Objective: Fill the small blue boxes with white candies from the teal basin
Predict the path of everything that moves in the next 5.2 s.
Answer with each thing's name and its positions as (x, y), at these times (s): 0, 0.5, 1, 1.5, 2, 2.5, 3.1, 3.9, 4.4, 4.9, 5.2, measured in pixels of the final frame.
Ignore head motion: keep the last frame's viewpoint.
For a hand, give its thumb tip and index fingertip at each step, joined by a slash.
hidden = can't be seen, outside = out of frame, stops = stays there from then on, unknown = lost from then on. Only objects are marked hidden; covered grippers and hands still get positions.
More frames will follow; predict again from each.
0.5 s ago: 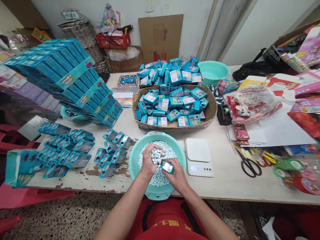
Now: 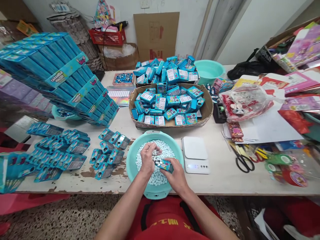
small blue candy box: (166, 165) (163, 163) (163, 160) (173, 148) (170, 147) (161, 164) (165, 162) (165, 161) (165, 159) (169, 158) (197, 148)
left hand: (155, 143)/(156, 148) (156, 145)/(159, 153) (156, 146)/(160, 150) (168, 162)/(167, 155) (160, 173)/(158, 170) (151, 147)/(150, 150) (156, 145)/(155, 147) (158, 143)/(158, 148) (156, 142)/(158, 147) (154, 150)/(154, 150) (157, 147)/(158, 144)
right hand: (163, 168)/(163, 160) (163, 167)/(163, 159) (163, 164)/(163, 156) (171, 150)/(175, 145) (169, 150)/(172, 144) (161, 166)/(160, 159) (163, 166)/(163, 158) (163, 164)/(164, 156) (163, 162)/(164, 154) (168, 163)/(170, 155) (196, 150)/(200, 146)

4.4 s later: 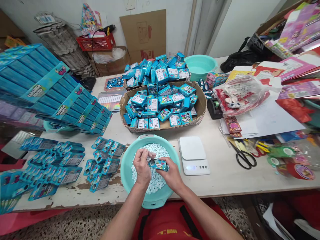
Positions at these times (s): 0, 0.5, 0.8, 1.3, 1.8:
small blue candy box: (159, 165) (162, 164) (192, 150) (196, 144) (196, 144)
small blue candy box: (164, 115) (164, 115) (164, 115) (166, 112) (166, 132)
left hand: (146, 150)/(149, 154) (148, 156)/(148, 155) (150, 153)/(151, 150) (171, 118)/(167, 110) (163, 137)/(162, 128)
right hand: (158, 168)/(158, 160) (161, 170)/(164, 160) (191, 152)/(194, 147) (201, 151)/(207, 143) (189, 156)/(194, 145)

